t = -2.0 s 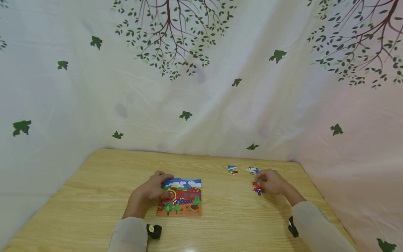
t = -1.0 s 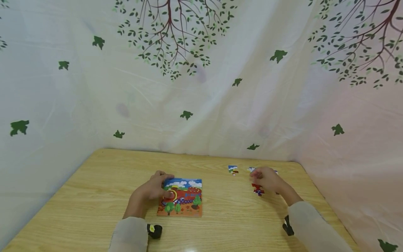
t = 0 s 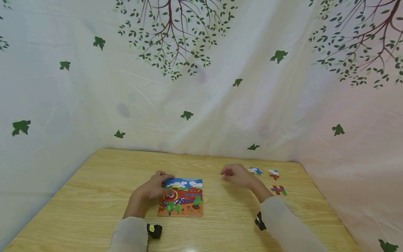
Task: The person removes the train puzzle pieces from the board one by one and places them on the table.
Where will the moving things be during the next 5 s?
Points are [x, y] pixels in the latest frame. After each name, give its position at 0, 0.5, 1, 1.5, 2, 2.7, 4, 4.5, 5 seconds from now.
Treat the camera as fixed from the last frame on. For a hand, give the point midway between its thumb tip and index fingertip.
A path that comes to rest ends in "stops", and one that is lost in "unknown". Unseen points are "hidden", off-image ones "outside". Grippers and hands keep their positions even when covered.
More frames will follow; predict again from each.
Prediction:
right hand: [223, 176] [209, 178] [197, 180] [186, 185] [177, 190] [171, 196] [174, 193] stops

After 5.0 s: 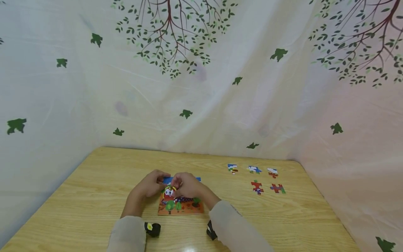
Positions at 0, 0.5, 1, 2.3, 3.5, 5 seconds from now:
puzzle piece with train face: [169, 193] [169, 194] [170, 195] [190, 180] [235, 180] [235, 185]
right hand: [172, 191] [171, 196] [171, 197] [193, 178] [238, 176] [239, 183]

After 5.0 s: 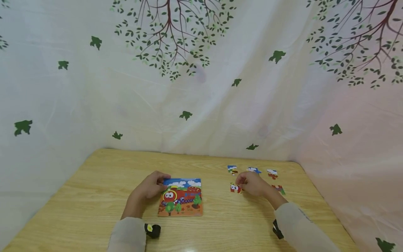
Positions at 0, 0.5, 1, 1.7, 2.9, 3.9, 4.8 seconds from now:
right hand: [239, 185] [233, 182] [218, 186] [194, 203] [193, 204] [189, 203] [197, 198]

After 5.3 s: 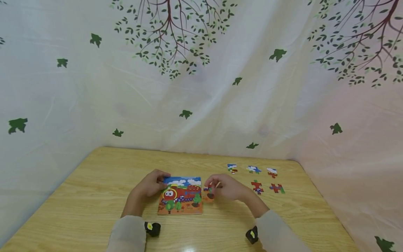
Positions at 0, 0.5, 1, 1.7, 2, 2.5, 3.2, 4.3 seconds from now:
orange corner puzzle piece with tree and rock: [210, 194] [230, 191] [254, 192] [279, 198] [283, 203] [286, 206] stops
right hand: [210, 188] [231, 185] [254, 187] [280, 193] [284, 198] [286, 201] [288, 201] [259, 187]

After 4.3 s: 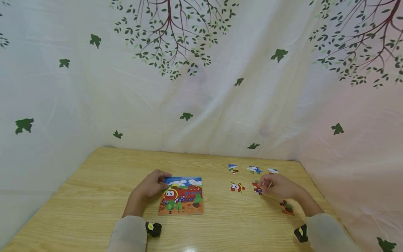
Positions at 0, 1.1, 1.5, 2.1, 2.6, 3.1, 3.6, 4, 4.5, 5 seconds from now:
orange edge puzzle piece with small tree: [181, 206] [181, 206] [181, 206] [181, 206] [181, 206] [181, 206] [181, 206] [185, 204] [202, 198] [228, 197]
right hand: [261, 188] [205, 190] [189, 196] [181, 202] [180, 205] [179, 206] [179, 203] [185, 199] [202, 193] [228, 193]

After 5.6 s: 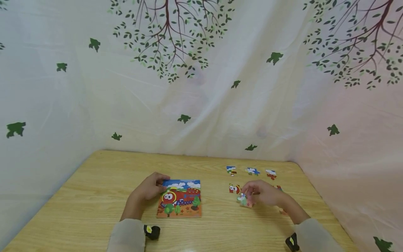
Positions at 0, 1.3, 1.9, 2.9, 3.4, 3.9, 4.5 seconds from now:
orange edge puzzle piece with small tree: [246, 200] [262, 208] stops
right hand: [247, 195] [260, 203] [259, 204] [204, 193] [183, 199] [169, 205] [167, 206]

